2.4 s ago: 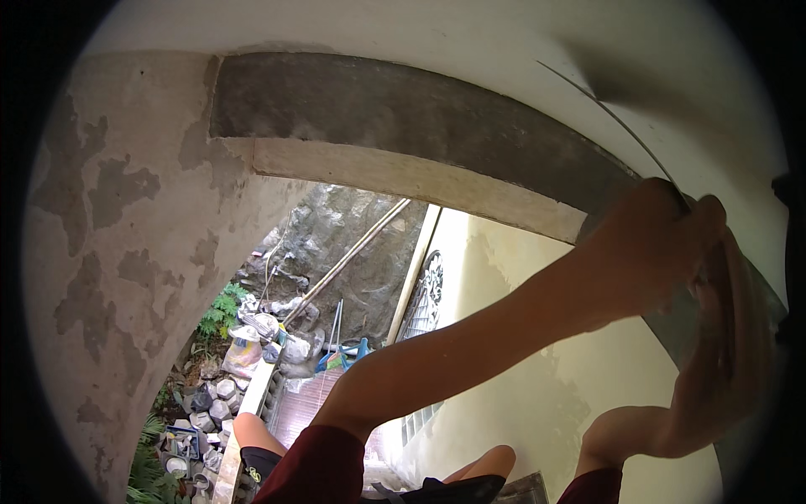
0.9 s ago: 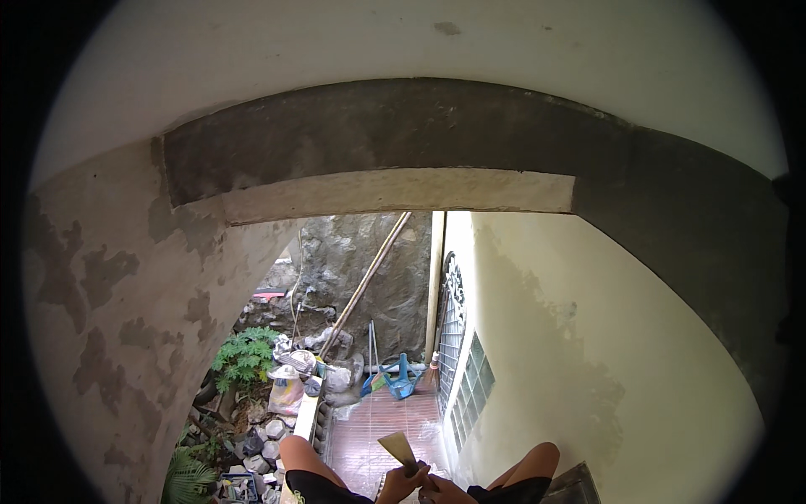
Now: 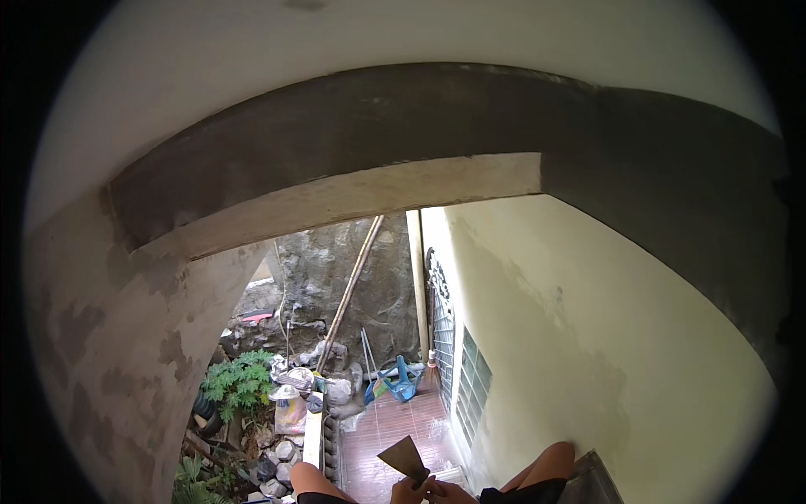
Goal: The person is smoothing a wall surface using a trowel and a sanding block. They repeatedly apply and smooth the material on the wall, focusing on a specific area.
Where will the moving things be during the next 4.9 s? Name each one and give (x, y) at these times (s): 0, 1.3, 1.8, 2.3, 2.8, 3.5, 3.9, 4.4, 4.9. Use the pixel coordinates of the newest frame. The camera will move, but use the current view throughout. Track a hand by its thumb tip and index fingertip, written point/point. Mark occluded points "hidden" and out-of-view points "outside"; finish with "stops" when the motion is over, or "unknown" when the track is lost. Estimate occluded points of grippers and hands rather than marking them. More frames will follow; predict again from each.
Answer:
metal putty knife with wooden handle: (409, 464) (427, 454) (401, 456) (367, 467) (361, 455) (370, 453) (369, 447) stops
folded brown sandpaper pad: hidden (450, 458) (495, 415) (590, 133) (583, 110) (586, 105) (583, 106) (591, 107) (606, 124)
left hand: (432, 478)/(428, 477) (438, 464)/(450, 465) (405, 462)/(417, 464) (372, 478)/(380, 478) (367, 467)/(375, 468) (376, 465)/(384, 466) (376, 459)/(384, 460) stops
right hand: (423, 494)/(423, 488) (457, 474)/(447, 470) (496, 422)/(496, 406) (580, 147)/(592, 122) (568, 124)/(581, 101) (574, 121)/(583, 94) (579, 125)/(581, 94) (590, 126)/(591, 98) (602, 141)/(604, 112)

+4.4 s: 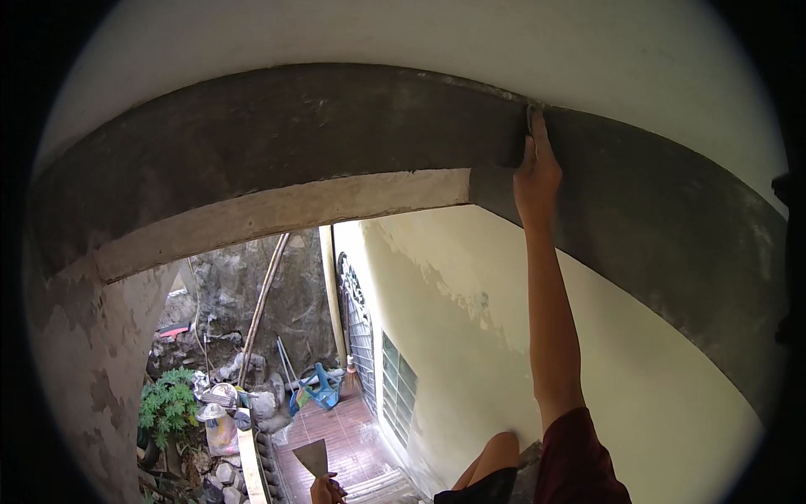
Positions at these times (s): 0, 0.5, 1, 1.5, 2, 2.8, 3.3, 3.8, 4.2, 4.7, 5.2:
metal putty knife with wooden handle: (316, 464) (313, 463) (315, 463) (313, 466) (333, 461) (343, 456) (356, 465) (382, 481) (391, 497) outside outside
folded brown sandpaper pad: (533, 126) (546, 144) (542, 187) (506, 202) (518, 179) (424, 227) (423, 160) (432, 194) (405, 230) (405, 259) (403, 282)
left hand: (325, 476)/(332, 476) (323, 474)/(331, 474) (322, 475)/(330, 475) (322, 477)/(329, 476) (341, 473)/(349, 473) (349, 470)/(357, 470) (363, 477)/(372, 479) (386, 498)/(387, 491) outside outside outside
right hand: (529, 143)/(535, 117) (540, 159)/(546, 131) (539, 192)/(545, 166) (509, 211)/(519, 185) (496, 188)/(506, 163) (440, 239)/(435, 207) (415, 202)/(425, 161) (436, 220)/(437, 183) (417, 249)/(409, 220) (421, 272)/(408, 246) (420, 287)/(406, 267)

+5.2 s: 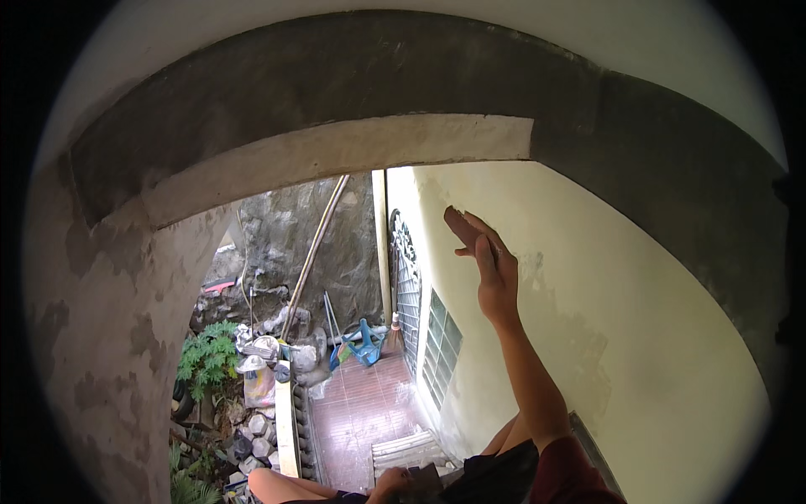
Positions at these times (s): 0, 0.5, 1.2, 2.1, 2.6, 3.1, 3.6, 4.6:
folded brown sandpaper pad: (463, 228) (459, 244) (447, 270) (467, 296) (497, 342) (477, 345) (526, 205) (401, 211)
left hand: (411, 480)/(406, 477) (407, 487)/(407, 482) (423, 493)/(425, 493) (417, 491)/(417, 483) (412, 463)/(397, 452) (490, 374)/(480, 338) (491, 229)/(537, 208) (381, 241)/(396, 204)
right hand: (480, 234)/(466, 214) (477, 246)/(458, 229) (464, 267)/(448, 254) (490, 291)/(469, 279) (518, 332)/(499, 324) (497, 350)/(481, 335) (461, 374)/(449, 365) (414, 427)/(406, 427)

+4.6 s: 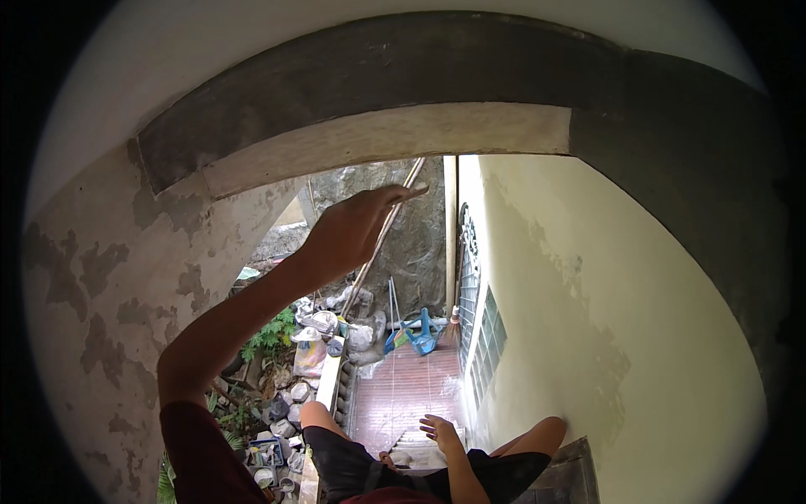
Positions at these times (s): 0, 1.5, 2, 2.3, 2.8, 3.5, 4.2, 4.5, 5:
folded brown sandpaper pad: (405, 194) (404, 227) (495, 82) (421, 79) (543, 76) (580, 71) (378, 100) (439, 169) (506, 214)
left hand: (386, 220)/(401, 187) (390, 227)/(390, 229) (470, 118)/(513, 85) (380, 101)/(439, 82) (499, 98)/(552, 83) (542, 98)/(591, 82) (348, 128)/(392, 106) (417, 180)/(451, 174) (498, 202)/(497, 181)
right hand: (430, 416)/(424, 414) (456, 320)/(449, 317) (436, 357)/(426, 352) (457, 351)/(447, 346) (464, 357)/(455, 352) (476, 375)/(467, 370) (460, 381)/(452, 377) (442, 364)/(439, 353) (497, 225)/(517, 191)

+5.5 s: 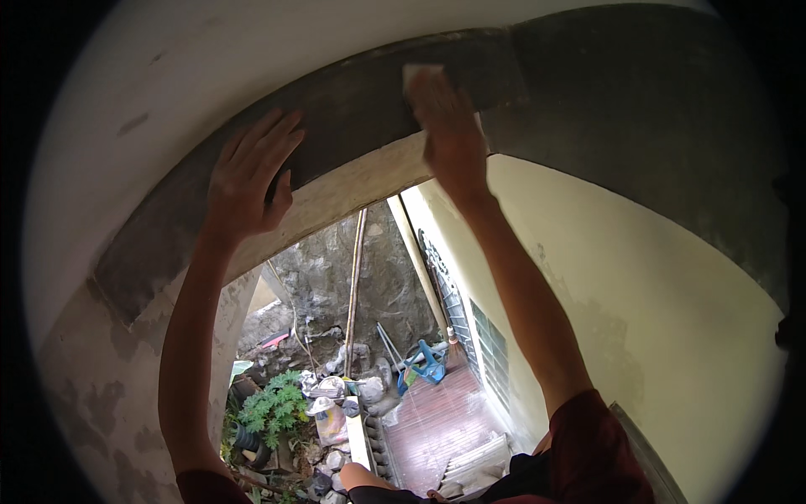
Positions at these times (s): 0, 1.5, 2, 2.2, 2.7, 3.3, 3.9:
folded brown sandpaper pad: (426, 86) (495, 48) (488, 52) (500, 50) (447, 74) (441, 84) (396, 83)
left hand: (280, 169)/(302, 131) (268, 165)/(285, 141) (266, 168)/(282, 142) (268, 163)/(284, 139) (257, 165)/(269, 140) (268, 185)/(276, 158) (275, 186)/(271, 156)
right hand: (437, 109)/(425, 70) (465, 50)/(476, 34) (457, 70)/(460, 41) (471, 57)/(482, 32) (431, 121)/(422, 74) (443, 129)/(421, 78) (410, 125)/(380, 83)

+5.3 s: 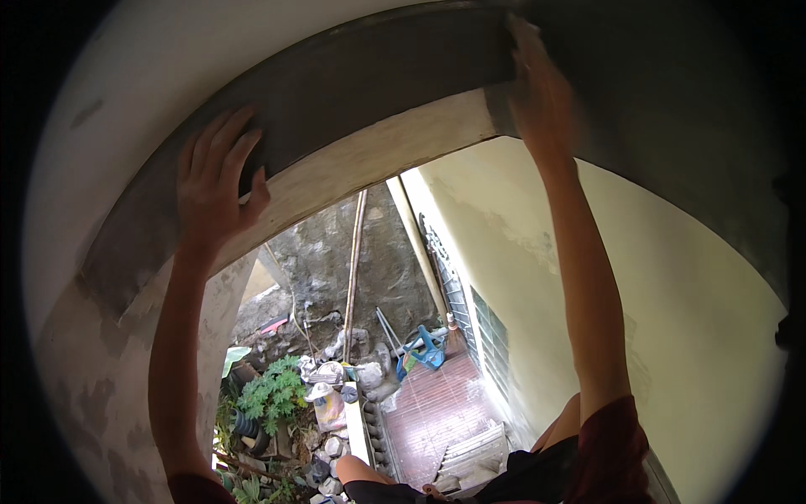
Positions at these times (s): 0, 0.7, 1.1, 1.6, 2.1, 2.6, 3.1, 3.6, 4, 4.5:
folded brown sandpaper pad: (523, 38) (540, 10) (501, 83) (420, 59) (483, 34) (499, 23) (518, 25) (520, 19) (486, 20) (543, 97)
right hand: (529, 73)/(519, 28) (527, 36)/outside (510, 111)/(495, 73) (451, 96)/(426, 56) (483, 68)/(469, 31) (505, 51)/(492, 15) (514, 58)/(502, 20) (518, 50)/(507, 14) (501, 51)/(479, 14) (549, 110)/(536, 76)

